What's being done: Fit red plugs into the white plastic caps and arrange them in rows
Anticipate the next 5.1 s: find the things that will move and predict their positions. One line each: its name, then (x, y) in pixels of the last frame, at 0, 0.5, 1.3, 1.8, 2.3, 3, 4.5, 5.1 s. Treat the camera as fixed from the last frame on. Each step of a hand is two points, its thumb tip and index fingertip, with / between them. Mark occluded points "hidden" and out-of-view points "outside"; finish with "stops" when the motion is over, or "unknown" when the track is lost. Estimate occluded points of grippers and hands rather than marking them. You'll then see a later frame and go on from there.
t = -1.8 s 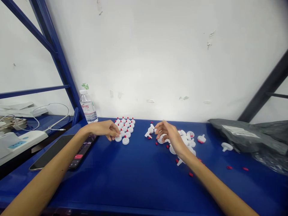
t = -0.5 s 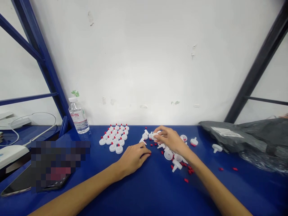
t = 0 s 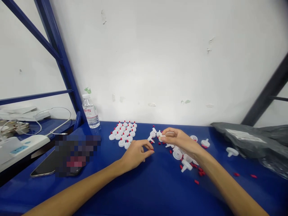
white plastic spout cap: (162, 138) (160, 145) (159, 149) (159, 148) (157, 149) (155, 154) (111, 140) (114, 144)
small red plug: hidden (151, 141) (153, 146) (152, 147) (151, 151) hidden hidden hidden
left hand: (154, 152)/(153, 152) (150, 140)/(150, 141) (154, 146)/(153, 146) (155, 149)/(154, 144) (153, 154)/(156, 143) (154, 158)/(158, 155) (119, 138)/(115, 141) (117, 141)/(116, 141)
right hand: (161, 138)/(162, 136) (160, 150)/(158, 141) (157, 157)/(153, 141) (157, 156)/(153, 142) (156, 157)/(152, 146) (156, 165)/(150, 150) (158, 134)/(154, 137) (158, 133)/(155, 142)

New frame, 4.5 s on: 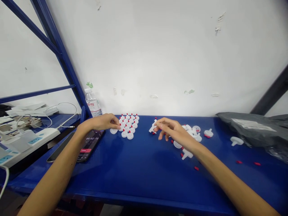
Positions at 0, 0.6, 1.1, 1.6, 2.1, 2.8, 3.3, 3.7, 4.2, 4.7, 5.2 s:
white plastic spout cap: hidden hidden hidden hidden (167, 128) (167, 128) (164, 125) (156, 129) (157, 131) (152, 136) (152, 137)
small red plug: hidden hidden hidden (154, 138) hidden hidden (151, 131) (149, 130) (152, 131) hidden hidden
left hand: (122, 129)/(118, 132) (120, 132)/(119, 132) (131, 114)/(127, 121) (153, 141)/(148, 148) (157, 147)/(161, 144) (151, 139)/(153, 139) (151, 128)/(151, 130) (149, 126)/(149, 128) (153, 133)/(152, 129) (151, 138)/(158, 132) (152, 139)/(160, 135)
right hand: (158, 123)/(155, 127) (159, 122)/(156, 131) (156, 135)/(149, 128) (157, 136)/(155, 133) (161, 126)/(162, 127) (161, 128)/(159, 120) (160, 127)/(160, 120) (154, 134)/(155, 126) (156, 136)/(155, 127) (150, 143)/(153, 135) (150, 144)/(152, 135)

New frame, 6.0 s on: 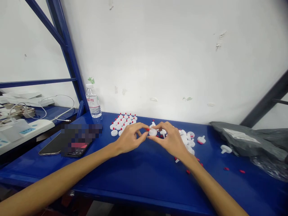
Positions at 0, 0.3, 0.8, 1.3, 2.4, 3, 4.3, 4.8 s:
white plastic spout cap: (153, 132) (152, 131) (128, 131) (109, 131) stops
small red plug: (148, 130) (147, 129) (117, 115) hidden hidden (109, 127) stops
white plastic spout cap: hidden hidden hidden hidden hidden (164, 132) (160, 129) (153, 138)
left hand: (148, 132)/(150, 131) (149, 131)/(148, 130) (117, 118)/(114, 119) (107, 131)/(109, 131) (123, 117)/(122, 114) (144, 139)/(146, 136) (149, 137)/(146, 137) (147, 133)/(148, 133)
right hand: (151, 136)/(153, 129) (149, 137)/(152, 128) (157, 129)/(155, 131) (156, 131)/(154, 133) (165, 124)/(162, 126) (163, 133)/(163, 130) (158, 133)/(156, 122) (151, 144)/(148, 126)

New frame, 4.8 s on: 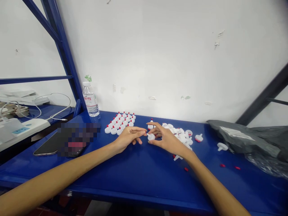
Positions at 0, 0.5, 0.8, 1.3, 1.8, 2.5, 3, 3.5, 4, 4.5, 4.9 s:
white plastic spout cap: (151, 137) (151, 137) (151, 138) (151, 138) (148, 139) (147, 139) (136, 146) (127, 143) (128, 138) stops
small red plug: (145, 134) (146, 134) (146, 134) hidden hidden hidden (137, 142) (128, 139) (128, 134) stops
white plastic spout cap: hidden hidden hidden hidden hidden hidden hidden hidden hidden (160, 132) (167, 126)
left hand: (146, 132)/(147, 132) (147, 134)/(148, 133) (147, 133)/(148, 134) (148, 134)/(148, 129) (148, 137)/(152, 140) (149, 136)/(152, 141) (125, 112)/(130, 124) (161, 202)/(149, 197) (156, 172)/(146, 175) (152, 159)/(145, 163) (153, 160)/(146, 164)
right hand: (150, 142)/(147, 125) (150, 143)/(146, 125) (150, 144)/(146, 125) (149, 143)/(145, 126) (147, 144)/(144, 130) (147, 144)/(144, 131) (136, 151)/(143, 146) (133, 156)/(127, 149) (147, 136)/(144, 136) (160, 132)/(159, 129) (167, 123)/(163, 122)

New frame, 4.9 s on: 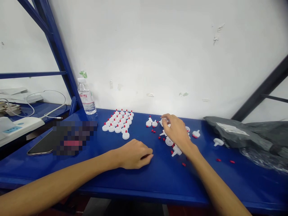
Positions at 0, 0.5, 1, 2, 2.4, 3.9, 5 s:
white plastic spout cap: (165, 123) (166, 126) (166, 133) (166, 132) (162, 133) (153, 132) (151, 131)
small red plug: (159, 138) (160, 138) (160, 138) (157, 137) (150, 138) (150, 136) (147, 135)
left hand: (151, 157)/(144, 161) (151, 157)/(144, 161) (151, 157)/(145, 161) (151, 149)/(149, 153) (154, 142)/(152, 146) (152, 134)/(150, 139) (150, 134)/(150, 139)
right hand: (165, 120)/(161, 119) (164, 124)/(163, 130) (162, 137)/(164, 137) (158, 136)/(159, 138) (151, 136)/(150, 139) (153, 130)/(146, 126) (152, 134)/(149, 127)

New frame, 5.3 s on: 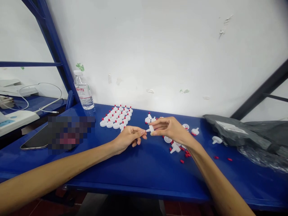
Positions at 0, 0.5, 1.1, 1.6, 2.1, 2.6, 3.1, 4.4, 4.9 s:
white plastic spout cap: (151, 129) (151, 131) (151, 127) (138, 128) (124, 130) (113, 131) stops
small red plug: (145, 133) (145, 131) (146, 127) hidden hidden hidden (112, 124) stops
left hand: (149, 131)/(148, 138) (149, 131)/(148, 137) (147, 126)/(146, 129) (125, 116)/(121, 119) (112, 126)/(113, 126) (112, 127)/(112, 126) (108, 133)/(105, 135) (106, 127)/(110, 109) unknown
right hand: (151, 135)/(149, 126) (151, 135)/(149, 127) (153, 124)/(149, 118) (151, 124)/(146, 124) (141, 137)/(139, 139) (132, 141)/(128, 135) (128, 140)/(124, 136) (130, 141)/(127, 136) (154, 120)/(151, 116)

